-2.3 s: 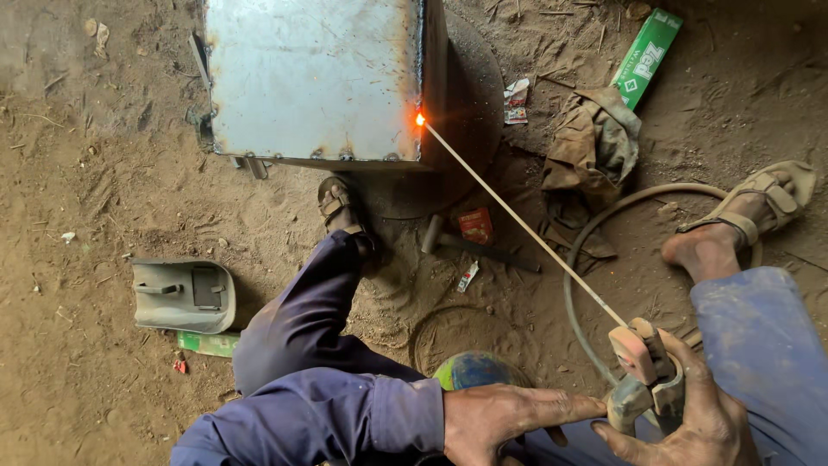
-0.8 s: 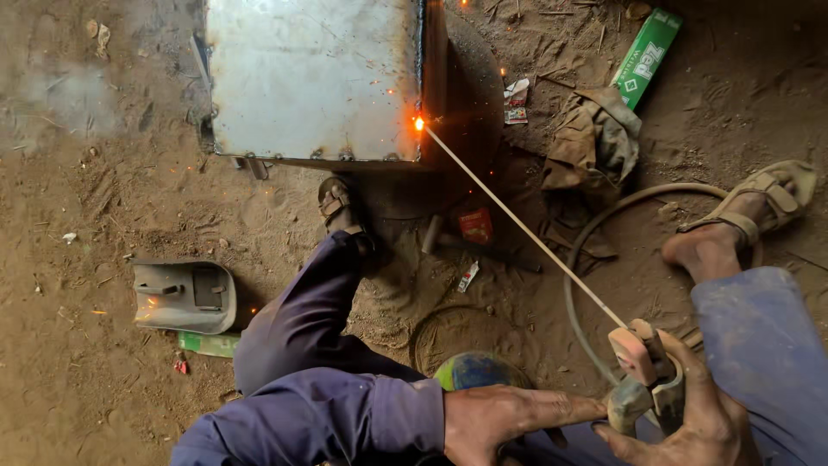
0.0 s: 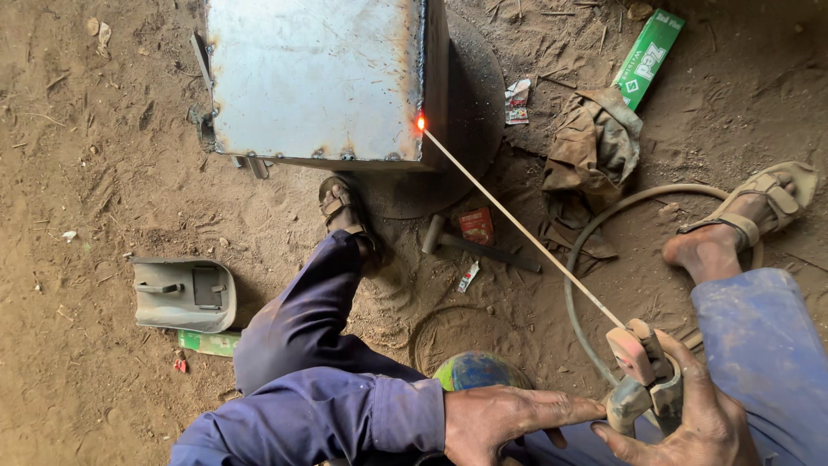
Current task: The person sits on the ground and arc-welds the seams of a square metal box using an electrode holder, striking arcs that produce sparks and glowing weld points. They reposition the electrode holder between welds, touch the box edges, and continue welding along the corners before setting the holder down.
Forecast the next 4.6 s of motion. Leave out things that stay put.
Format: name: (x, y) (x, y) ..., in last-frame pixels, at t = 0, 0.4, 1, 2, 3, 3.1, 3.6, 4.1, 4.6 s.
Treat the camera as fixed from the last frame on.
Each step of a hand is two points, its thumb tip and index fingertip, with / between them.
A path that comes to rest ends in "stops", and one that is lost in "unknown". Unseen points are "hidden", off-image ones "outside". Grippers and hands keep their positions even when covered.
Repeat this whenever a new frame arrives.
right hand: (608, 420)/(669, 333) (598, 420)/(649, 328) (614, 415)/(680, 335) (606, 422)/(665, 332) (610, 419)/(665, 339) (610, 420)/(666, 337) (607, 423)/(665, 335) (605, 425)/(663, 334) (599, 423)/(658, 338)

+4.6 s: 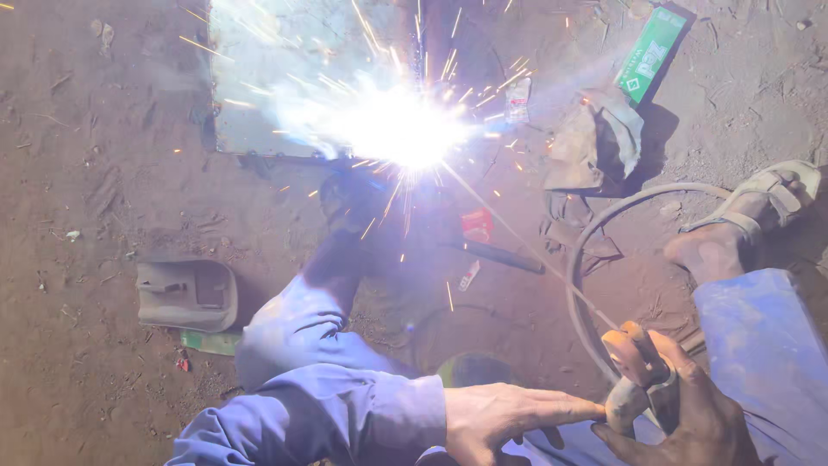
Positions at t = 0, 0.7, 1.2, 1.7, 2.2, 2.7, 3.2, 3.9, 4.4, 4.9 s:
right hand: (600, 421)/(659, 336) (610, 421)/(667, 334) (608, 421)/(663, 332) (606, 414)/(655, 331) (611, 420)/(664, 334) (610, 422)/(666, 336) (610, 423)/(665, 338) (607, 424)/(643, 339) (610, 422)/(667, 338) (611, 425)/(666, 336)

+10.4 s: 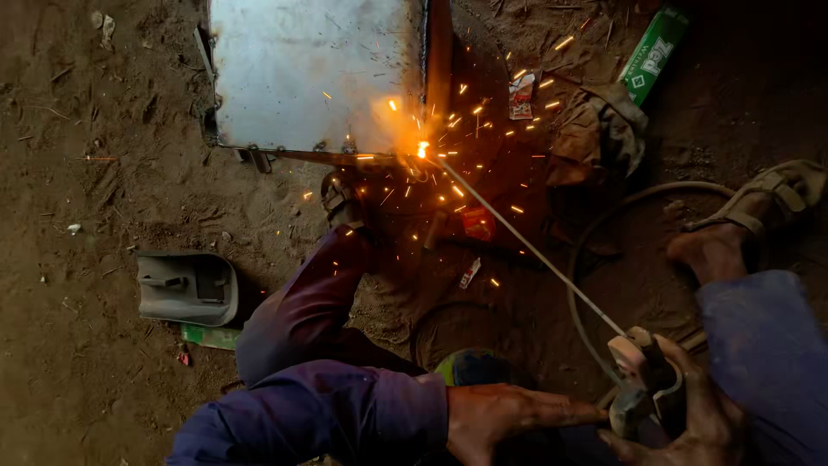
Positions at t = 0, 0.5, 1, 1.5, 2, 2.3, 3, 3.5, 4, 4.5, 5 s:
electrode holder with welding rod: (646, 378) (645, 375) (645, 374) (643, 366) (641, 323) (597, 303) (514, 291) (468, 295) (553, 210) (487, 243) (578, 188)
crumpled brown rag: (599, 141) (599, 141) (599, 141) (599, 141) (599, 141) (599, 141) (599, 141) (565, 151) (692, 129) (604, 105) (566, 108)
left hand: outside/(595, 411) outside/(591, 413) outside/(590, 411) outside/(594, 404) (523, 421)/(563, 340) (503, 405)/(542, 373) (482, 413)/(518, 376) (472, 407)/(503, 372) (466, 417)/(500, 381) (459, 400)/(490, 364) (460, 400)/(492, 366)
right hand: (607, 415)/(661, 337) (611, 420)/(665, 336) (610, 420)/(668, 332) (603, 416)/(666, 327) (619, 351)/(658, 281) (588, 325)/(625, 274) (499, 308)/(532, 286) (463, 314)/(485, 274) (526, 222)/(561, 211) (484, 273)/(506, 247) (553, 206)/(603, 188)

